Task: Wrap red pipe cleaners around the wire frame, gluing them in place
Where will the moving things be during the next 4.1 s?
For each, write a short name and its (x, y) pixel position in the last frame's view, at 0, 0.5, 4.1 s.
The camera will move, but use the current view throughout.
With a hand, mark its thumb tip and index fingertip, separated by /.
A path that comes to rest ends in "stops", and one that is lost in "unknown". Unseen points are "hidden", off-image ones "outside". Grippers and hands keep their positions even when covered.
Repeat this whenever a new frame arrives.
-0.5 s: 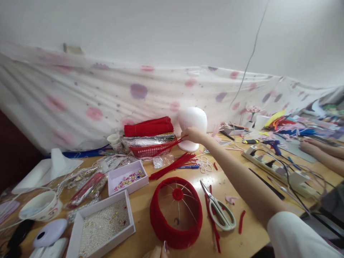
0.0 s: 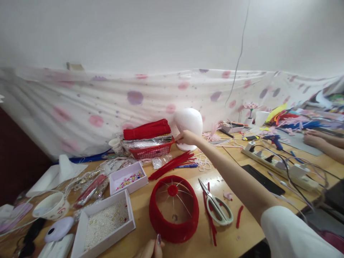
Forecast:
long red pipe cleaner: (161, 150) (160, 158) hidden
right hand: (173, 143)/(172, 140) (182, 153)/(177, 156) unknown

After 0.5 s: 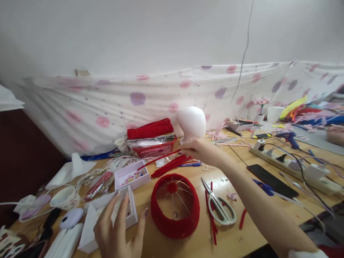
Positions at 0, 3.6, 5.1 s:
long red pipe cleaner: (160, 158) hidden (191, 209)
left hand: (141, 210)/(131, 196) (151, 182)/(158, 177) (167, 234)/(163, 215)

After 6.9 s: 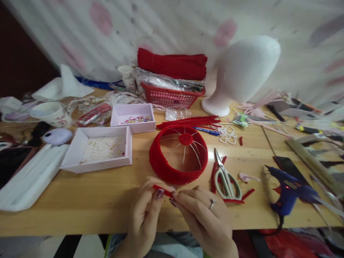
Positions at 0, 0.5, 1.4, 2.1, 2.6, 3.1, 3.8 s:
long red pipe cleaner: (169, 193) (141, 214) (177, 221) (164, 220) (165, 224) (165, 227) (166, 230)
blue hot glue gun: (288, 188) (288, 188) (276, 220) (225, 192) (221, 193) (222, 196) (224, 200)
left hand: (157, 191)/(171, 193) (131, 174)/(130, 191) (159, 182)/(162, 188) (155, 185)/(160, 197) (156, 187)/(161, 197) (155, 187)/(159, 199) (155, 189)/(159, 201)
right hand: (181, 200)/(173, 198) (277, 204)/(283, 218) (233, 214)/(234, 205) (205, 191)/(211, 203) (198, 191)/(206, 200) (196, 192)/(204, 201) (196, 195)/(207, 207)

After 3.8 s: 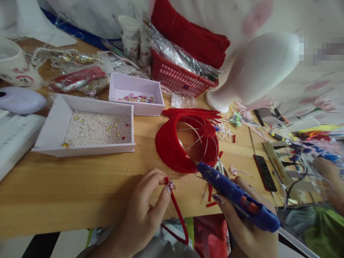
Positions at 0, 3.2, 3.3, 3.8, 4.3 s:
long red pipe cleaner: (183, 226) (255, 166) (256, 167) (258, 172) (261, 179)
blue hot glue gun: (237, 196) (253, 171) stops
right hand: (214, 191)/(223, 202) (245, 155)/(241, 159) (257, 147)/(250, 152) (262, 145)/(254, 149) (257, 164)/(244, 165)

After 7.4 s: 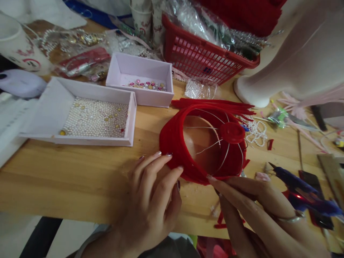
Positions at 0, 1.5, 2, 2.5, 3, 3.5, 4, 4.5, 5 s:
round wire frame wrapped in red: (203, 144) (203, 145) (203, 144) (204, 144) (209, 149) (208, 151) (208, 149) (207, 147) (207, 146)
long red pipe cleaner: (207, 178) (206, 179) (204, 177) (203, 175) (214, 179) (237, 191) (227, 182) (225, 174) (223, 170)
right hand: (229, 205)/(209, 185) (225, 192)/(211, 183) (226, 189)/(211, 181) (222, 186)/(210, 179) (225, 186)/(220, 178) (231, 186)/(220, 182) (227, 182)/(219, 181) stops

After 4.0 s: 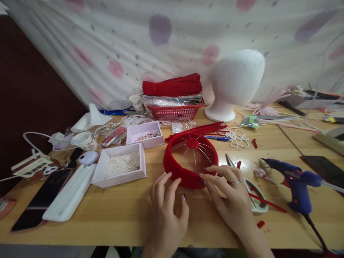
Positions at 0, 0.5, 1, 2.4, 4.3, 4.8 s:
long red pipe cleaner: (228, 186) (223, 179) (220, 176) (230, 177) (235, 183) (235, 183)
left hand: (177, 195)/(181, 179) (176, 195)/(181, 178) (177, 195)/(180, 178) (181, 202)/(189, 199) unknown
right hand: (210, 178)/(202, 177) (210, 176)/(200, 176) (210, 177)/(198, 176) (225, 179)/(216, 174) (239, 131)/(248, 127) (239, 115)/(246, 113)

